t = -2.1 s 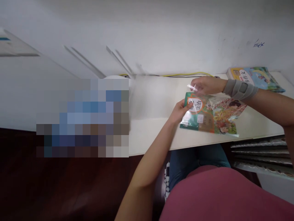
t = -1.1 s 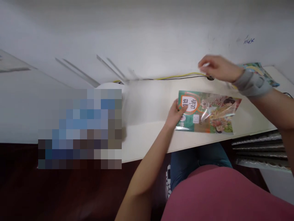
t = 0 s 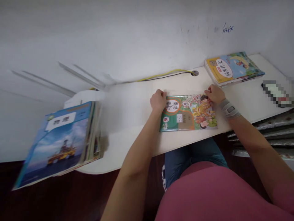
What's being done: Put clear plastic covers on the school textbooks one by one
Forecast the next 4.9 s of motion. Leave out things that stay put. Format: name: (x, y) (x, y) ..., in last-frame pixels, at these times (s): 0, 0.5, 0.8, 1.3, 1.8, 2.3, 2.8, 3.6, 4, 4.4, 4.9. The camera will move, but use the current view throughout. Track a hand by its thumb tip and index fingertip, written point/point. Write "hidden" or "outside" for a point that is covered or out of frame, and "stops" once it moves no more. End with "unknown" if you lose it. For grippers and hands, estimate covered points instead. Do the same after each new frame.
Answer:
left hand: (164, 93)/(164, 95) (157, 99)/(156, 99) (165, 98)/(164, 92) (185, 104)/(179, 96) (189, 106)/(186, 97) (177, 106)/(172, 97) (171, 104)/(169, 98) (159, 100)/(151, 93) (161, 102)/(159, 97) (161, 102)/(158, 103) (162, 100)/(160, 100)
right hand: (206, 91)/(208, 90) (199, 88)/(196, 84) (199, 88)/(194, 86) (177, 97)/(178, 96) (196, 97)/(196, 89) (169, 116)/(169, 102) (191, 101)/(189, 94) (191, 99)/(189, 95) (193, 95)/(192, 92) (196, 93)/(199, 95) (199, 90)/(207, 95)

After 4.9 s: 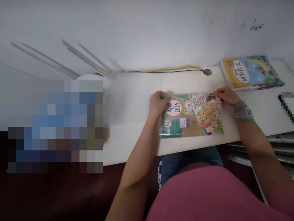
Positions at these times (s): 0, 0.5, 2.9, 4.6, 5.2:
green illustrated textbook in clear cover: (192, 115) (193, 117) (254, 63) (253, 72) (253, 72)
left hand: (170, 97)/(168, 97) (172, 98)/(171, 93) (207, 62)/(207, 64) (150, 115)/(143, 108) (156, 115)/(147, 108)
right hand: (211, 93)/(219, 99) (210, 94)/(214, 98) (205, 100)/(203, 101) (209, 102)/(207, 103) (188, 125)/(186, 123)

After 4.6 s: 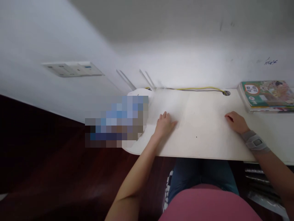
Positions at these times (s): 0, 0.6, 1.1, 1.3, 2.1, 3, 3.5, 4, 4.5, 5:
blue physics textbook: (119, 120) (119, 120) (119, 120) (119, 120) hidden (119, 123) (117, 128) (106, 103) (209, 119) (206, 121)
clear plastic book cover: (168, 107) (168, 109) (168, 110) (167, 110) (206, 123) (203, 121) stops
left hand: (175, 122)/(171, 116) (179, 122)/(174, 115) (173, 121)/(174, 119) (173, 116)/(174, 119) (172, 134)/(171, 131) (141, 121)/(132, 115) (131, 124)/(130, 121) (88, 125)/(82, 113) (199, 118)/(199, 115) (191, 120)/(191, 116)
right hand: (226, 117)/(224, 118) (206, 134)/(204, 132) (204, 140)/(200, 137) (197, 139)/(198, 126) (241, 145)/(235, 140) (241, 131)/(239, 126) (240, 132)/(238, 128) (233, 134)/(232, 128) (239, 133)/(232, 127) (237, 133)/(232, 127)

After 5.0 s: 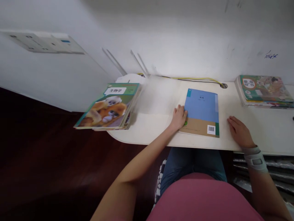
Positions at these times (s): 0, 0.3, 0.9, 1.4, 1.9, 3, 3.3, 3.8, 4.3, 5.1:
blue physics textbook: (201, 113) (197, 111) (187, 109) (183, 108) (183, 110) (193, 108) (194, 111) (197, 111) stops
left hand: (186, 111)/(186, 107) (181, 111)/(180, 108) (171, 110)/(171, 106) (167, 109)/(168, 105) (168, 111)/(166, 106) (208, 121)/(207, 104) (214, 130)/(214, 117) (219, 131)/(218, 120) (225, 131)/(221, 118) (222, 119)/(222, 108)
right hand: (230, 125)/(226, 120) (230, 125)/(226, 119) (230, 125)/(226, 119) (230, 125)/(225, 119) (230, 126)/(225, 119) (226, 126)/(225, 120) (225, 126)/(227, 120) (228, 125)/(226, 117) (230, 124)/(229, 114) (224, 125)/(225, 117)

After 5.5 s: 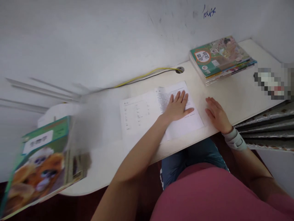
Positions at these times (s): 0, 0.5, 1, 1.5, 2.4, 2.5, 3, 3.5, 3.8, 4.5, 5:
blue physics textbook: (160, 117) (159, 118) (161, 116) (163, 116) (163, 117) (164, 116) (166, 116) (169, 115) stops
left hand: (194, 109)/(187, 94) (186, 122)/(177, 103) (182, 126)/(177, 108) (186, 122)/(177, 107) (186, 118)/(180, 103) (187, 118)/(181, 103) (188, 118)/(183, 102) (192, 118)/(188, 102) (189, 116)/(183, 100) stops
right hand: (206, 110)/(204, 99) (203, 117)/(205, 103) (202, 120)/(203, 102) (202, 119)/(204, 103) (203, 120)/(200, 107) (203, 120)/(200, 107) (203, 120)/(201, 107) (203, 120)/(201, 106) (203, 119)/(201, 105) (203, 119)/(203, 103) (212, 105)/(209, 98)

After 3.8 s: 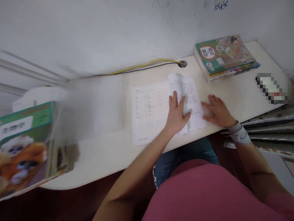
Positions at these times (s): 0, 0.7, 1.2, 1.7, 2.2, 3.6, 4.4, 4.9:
blue physics textbook: (168, 110) (169, 110) (169, 111) (169, 112) (169, 112) (176, 106) (174, 113) (169, 117)
left hand: (189, 113)/(184, 96) (189, 112)/(185, 97) (188, 112)/(186, 97) (189, 117)/(187, 100) (191, 112)/(184, 93) (151, 110)/(142, 102) (131, 125)/(128, 116) (141, 119)/(133, 107)
right hand: (202, 117)/(201, 103) (202, 118)/(203, 101) (212, 104)/(209, 97) (209, 107)/(208, 99) (209, 107)/(208, 98) (212, 105)/(211, 97) (200, 119)/(197, 111) (192, 124)/(189, 116)

